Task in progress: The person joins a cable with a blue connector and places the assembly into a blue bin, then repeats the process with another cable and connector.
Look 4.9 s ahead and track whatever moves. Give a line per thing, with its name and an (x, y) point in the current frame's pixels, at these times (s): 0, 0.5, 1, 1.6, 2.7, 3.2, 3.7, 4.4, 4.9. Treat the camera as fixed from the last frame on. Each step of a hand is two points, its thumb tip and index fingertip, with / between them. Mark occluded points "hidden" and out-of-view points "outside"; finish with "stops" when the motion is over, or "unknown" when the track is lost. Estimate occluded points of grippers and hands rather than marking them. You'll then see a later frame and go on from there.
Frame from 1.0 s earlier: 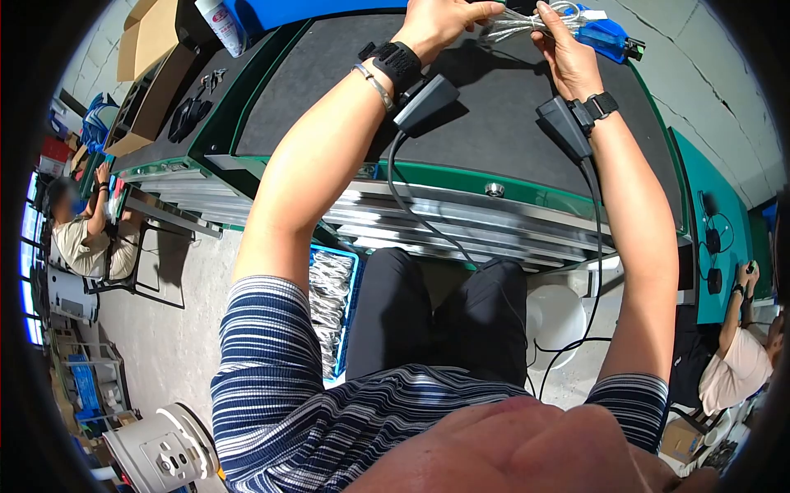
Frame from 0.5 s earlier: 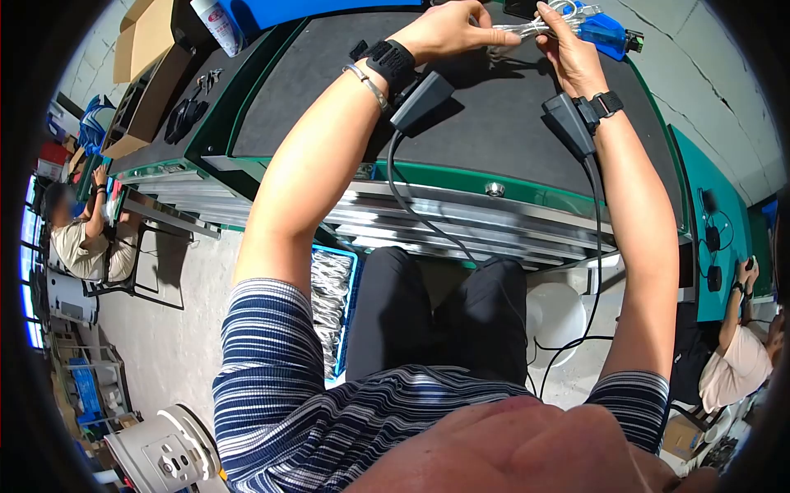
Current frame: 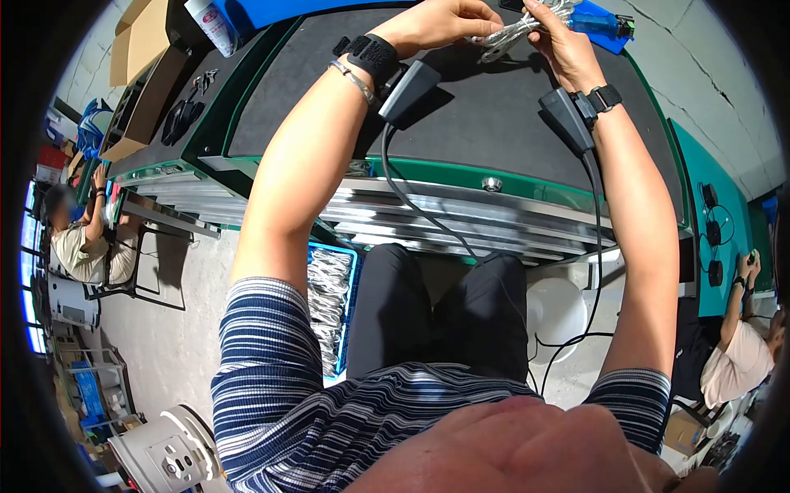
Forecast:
coiled white cable with blue connector: (528, 25) (520, 32) (513, 39) (516, 39) (530, 29) (523, 25) (523, 20) (531, 14) (531, 12)
left hand: (499, 25)/(498, 32) (497, 51)/(482, 47) (489, 47)/(494, 51) (499, 52)/(494, 40) (498, 31)/(488, 29) (513, 56)/(502, 37) (525, 47)/(523, 46) (526, 39)/(516, 40) (517, 37)/(508, 35)
right hand: outside/(531, 13) (515, 11)/(522, 30) (516, 11)/(517, 21) (513, 14)/(514, 25) (534, 8)/(534, 20) (519, 8)/(516, 15) outside/(522, 7) outside/(522, 7) outside/(517, 10)

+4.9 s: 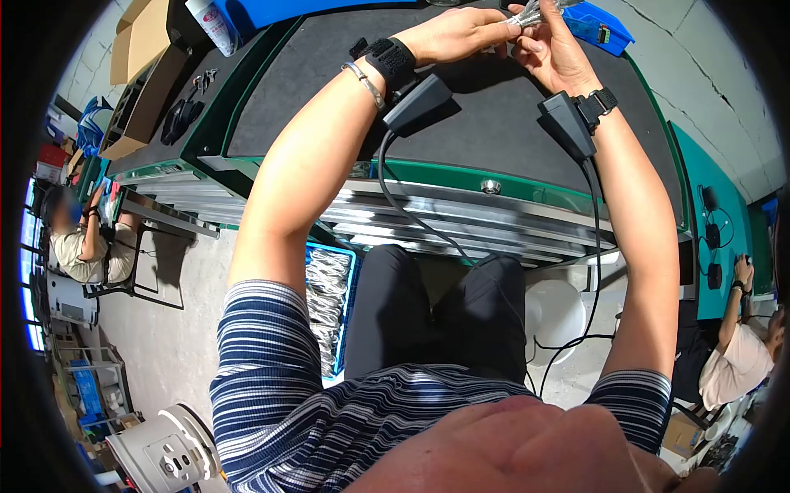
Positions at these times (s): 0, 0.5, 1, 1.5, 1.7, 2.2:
coiled white cable with blue connector: (532, 14) (516, 19) stops
left hand: (518, 39)/(509, 36) (508, 49)/(495, 42) (526, 61)/(518, 51) (518, 44)/(517, 48) (510, 46)/(510, 44) (514, 59)/(510, 51)

